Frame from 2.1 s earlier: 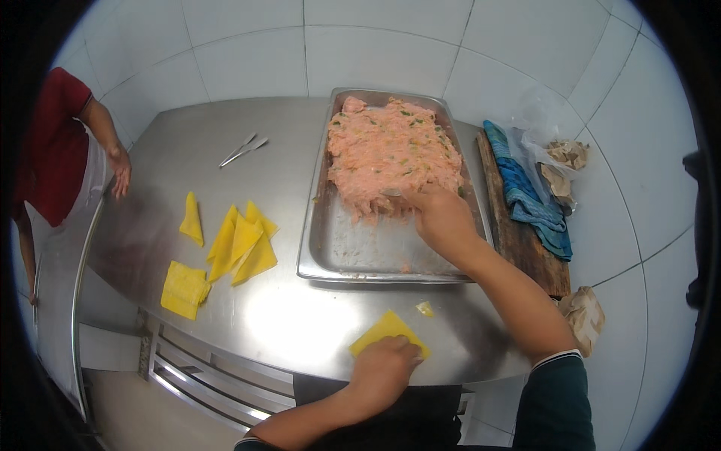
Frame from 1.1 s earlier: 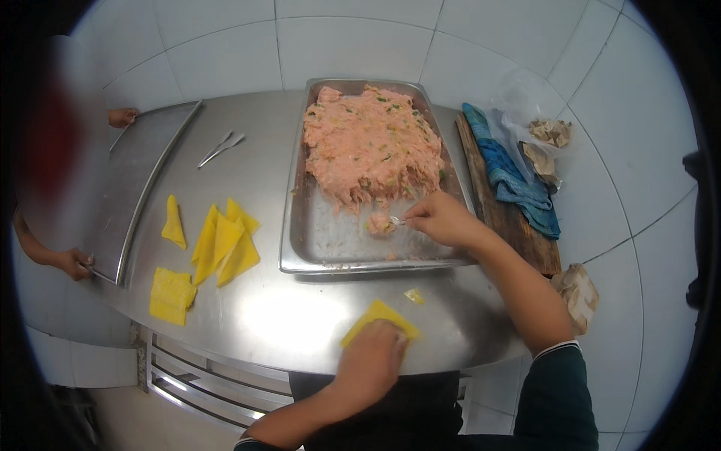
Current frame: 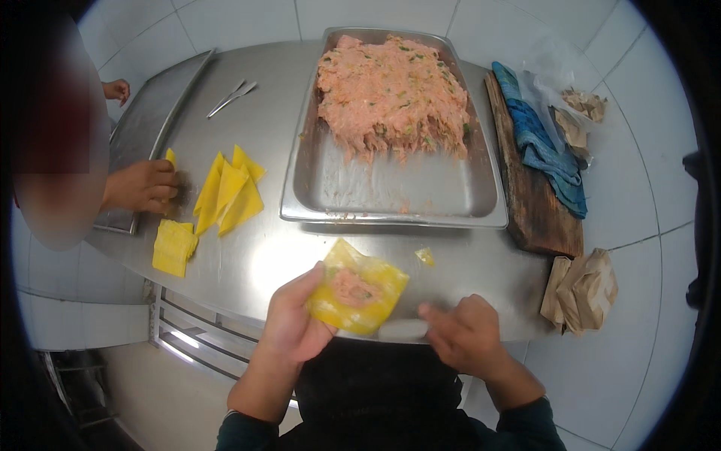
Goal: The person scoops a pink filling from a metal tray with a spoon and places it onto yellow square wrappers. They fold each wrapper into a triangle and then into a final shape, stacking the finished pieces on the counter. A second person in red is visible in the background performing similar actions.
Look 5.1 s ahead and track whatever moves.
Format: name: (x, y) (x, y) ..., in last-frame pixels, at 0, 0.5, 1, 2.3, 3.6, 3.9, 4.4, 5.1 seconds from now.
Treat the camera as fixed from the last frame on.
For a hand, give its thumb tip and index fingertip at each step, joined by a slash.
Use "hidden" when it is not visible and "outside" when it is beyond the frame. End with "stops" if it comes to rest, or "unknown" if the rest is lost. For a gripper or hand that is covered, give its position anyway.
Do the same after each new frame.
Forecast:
small metal spreading spoon: (408, 327) (419, 318) (423, 304) (466, 276) (468, 274) (468, 277) (461, 283) (480, 292)
stack of yellow square wrappers: (173, 247) (173, 247) (173, 247) (173, 247) (180, 247) (176, 246) (279, 276) (389, 276)
yellow square wrapper: (355, 290) (388, 316) (389, 324) (223, 164) stops
left hand: (317, 263)/(350, 258) (382, 313)/(405, 303) (397, 332)/(397, 313) (183, 194)/(170, 175) (173, 244)/(158, 229) (171, 247)/(164, 236) (261, 270)/(259, 242) (380, 285)/(375, 253)
right hand: (434, 327)/(419, 309) (407, 321)/(418, 306) (415, 316)/(421, 314) (447, 293)/(444, 282) (454, 292)/(448, 284) (455, 294)/(449, 286) (450, 300)/(444, 294) (474, 304)/(468, 295)

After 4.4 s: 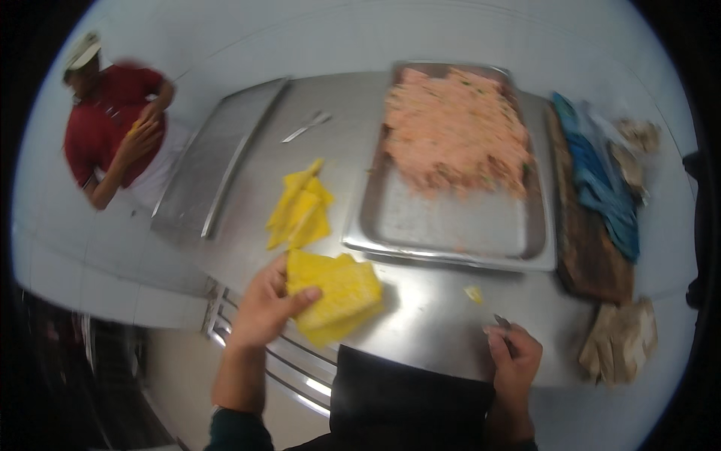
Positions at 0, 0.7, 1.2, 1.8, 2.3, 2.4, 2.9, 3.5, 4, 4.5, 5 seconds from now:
small metal spreading spoon: (502, 322) (519, 333) (521, 341) (525, 317) (480, 195) (453, 180) (449, 191) (466, 193) (446, 244) (415, 308) (423, 320)
stack of yellow square wrappers: (335, 295) (436, 308) stops
yellow square wrapper: hidden hidden hidden (430, 316) (395, 298) (401, 301) (409, 305) (404, 308) (379, 318) (410, 307) (397, 303)
left hand: (320, 288)/(322, 264) (428, 316)/(427, 286) (435, 379)/(439, 354) (444, 332)/(441, 322) (352, 285)/(386, 269) (363, 298)/(392, 277) (372, 314)/(399, 279) (358, 291)/(394, 280) (333, 302)/(369, 284) (364, 287)/(403, 273) (362, 279)/(402, 270)
right hand: (489, 338)/(485, 331) (511, 344)/(508, 334) (513, 346)/(511, 336) (522, 335)/(520, 323) (505, 222)/(501, 208) (482, 202)/(471, 181) (473, 204)/(461, 192) (482, 201)/(477, 193) (456, 242)/(451, 238) (450, 333)/(432, 310) (454, 346)/(442, 322)

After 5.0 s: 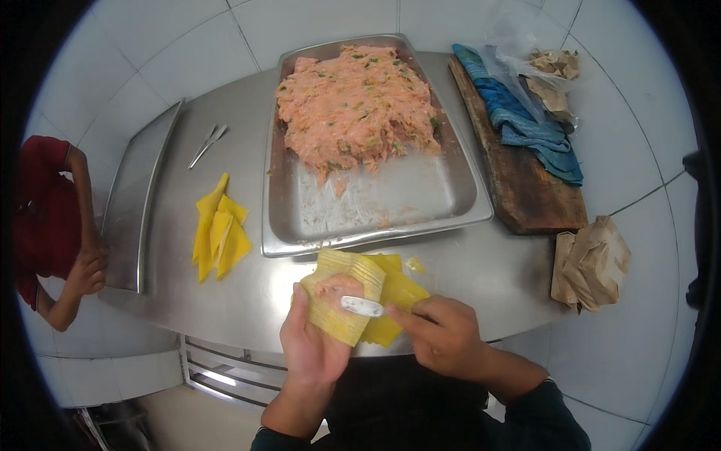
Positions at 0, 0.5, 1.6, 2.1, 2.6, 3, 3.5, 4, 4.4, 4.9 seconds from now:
small metal spreading spoon: (370, 308) (398, 345) (433, 286) (449, 255) (356, 165) (342, 155) (350, 207) (369, 304) (380, 366) (417, 289)
yellow square wrapper: (342, 297) (374, 310) (245, 238) stops
yellow square wrapper: hidden hidden hidden (388, 301) (346, 293) (357, 299) (354, 297) (353, 293) (363, 304) (371, 311)
left hand: (292, 285)/(329, 263) (322, 300)/(377, 285) (251, 273)/(232, 250) (388, 332)/(388, 321) (284, 282)/(318, 264) (307, 292)/(333, 275) (300, 290)/(328, 270) (298, 290)/(325, 267) (321, 294)/(358, 278) (382, 330)/(377, 295)
right hand: (412, 324)/(389, 305) (411, 331)/(405, 314) (438, 311)/(434, 282) (459, 281)/(455, 257) (391, 174)/(375, 156) (367, 163)/(355, 155) (369, 209)/(360, 205) (414, 328)/(382, 308) (392, 338)/(381, 328) (398, 312)/(405, 299)

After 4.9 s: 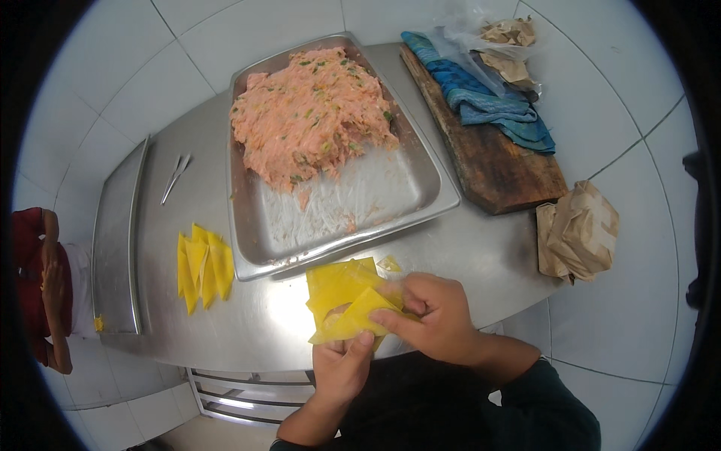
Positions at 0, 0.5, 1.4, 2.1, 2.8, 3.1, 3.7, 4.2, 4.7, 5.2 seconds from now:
small metal spreading spoon: (392, 290) (359, 349) (326, 166) (325, 177) (328, 269) (331, 305) (365, 386) (380, 295) (362, 331) (295, 159)
yellow square wrapper: (358, 316) (363, 347) (190, 242) stops
yellow square wrapper: hidden hidden hidden (382, 293) (317, 308) (344, 303) (348, 312) (358, 319) (375, 333) (212, 317)
left hand: (365, 336)/(356, 301) (358, 354)/(363, 341) (390, 326)/(390, 313) (384, 320)/(386, 310) (254, 314)/(292, 283) (277, 308)/(310, 279) (298, 304)/(336, 283) (372, 336)/(360, 301) (366, 348)/(363, 338) (367, 339)/(355, 310)
right hand: (377, 317)/(382, 302) (382, 352)/(368, 332) (348, 173)/(346, 170) (346, 181)/(338, 177) (361, 271)/(337, 264) (390, 317)/(343, 304) (378, 351)/(354, 344) (373, 318)/(379, 299) (379, 340)/(369, 317) (330, 169)/(315, 151)

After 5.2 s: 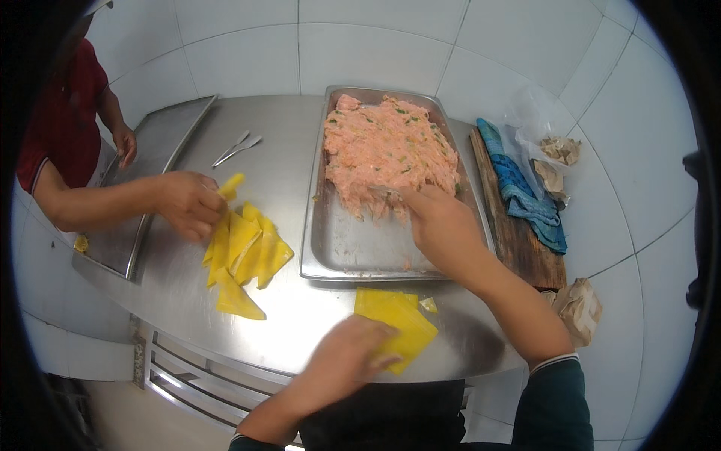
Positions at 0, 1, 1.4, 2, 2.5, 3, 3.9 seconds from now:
small metal spreading spoon: (389, 192) (376, 208) (376, 294) (392, 332) (369, 391) (415, 335) hidden
yellow square wrapper: hidden (338, 335) (338, 324) (334, 325) (359, 337) (363, 355) (176, 222)
left hand: (393, 361)/(393, 334) (289, 317)/(321, 301) (303, 312)/(331, 293) (304, 312)/(332, 294) (330, 319)/(366, 309) (389, 368)/(379, 340) (375, 363)/(376, 334)
right hand: (416, 212)/(407, 193) (391, 215)/(381, 209) (415, 297)/(394, 286) (426, 355)/(408, 336) (396, 376)/(381, 361) (400, 354)/(411, 337) (433, 265)/(426, 238)

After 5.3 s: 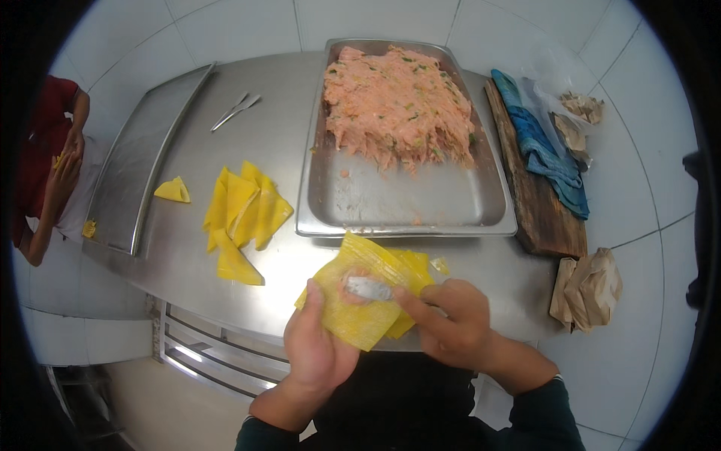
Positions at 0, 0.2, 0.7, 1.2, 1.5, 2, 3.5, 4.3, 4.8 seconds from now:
small metal spreading spoon: (375, 290) (388, 302) (403, 317) (447, 311) (409, 332) (456, 296) (425, 146) (441, 153) (425, 224)
yellow square wrapper: (360, 292) (357, 288) (386, 309) (405, 329) (401, 337) (222, 217) stops
left hand: (302, 280)/(341, 259) (313, 273)/(349, 256) (342, 300)/(393, 282) (409, 346)/(407, 316) (410, 348)/(407, 320) (302, 281)/(297, 266) (316, 278)/(346, 263) (322, 281)/(350, 263) (323, 276)/(350, 260)
right hand: (423, 314)/(393, 284) (423, 329)/(403, 305) (417, 325)/(421, 307) (422, 329)/(430, 320) (415, 341)/(417, 322) (455, 312)/(454, 294) (454, 165)/(440, 147) (464, 167)/(452, 156) (442, 221)/(433, 215)

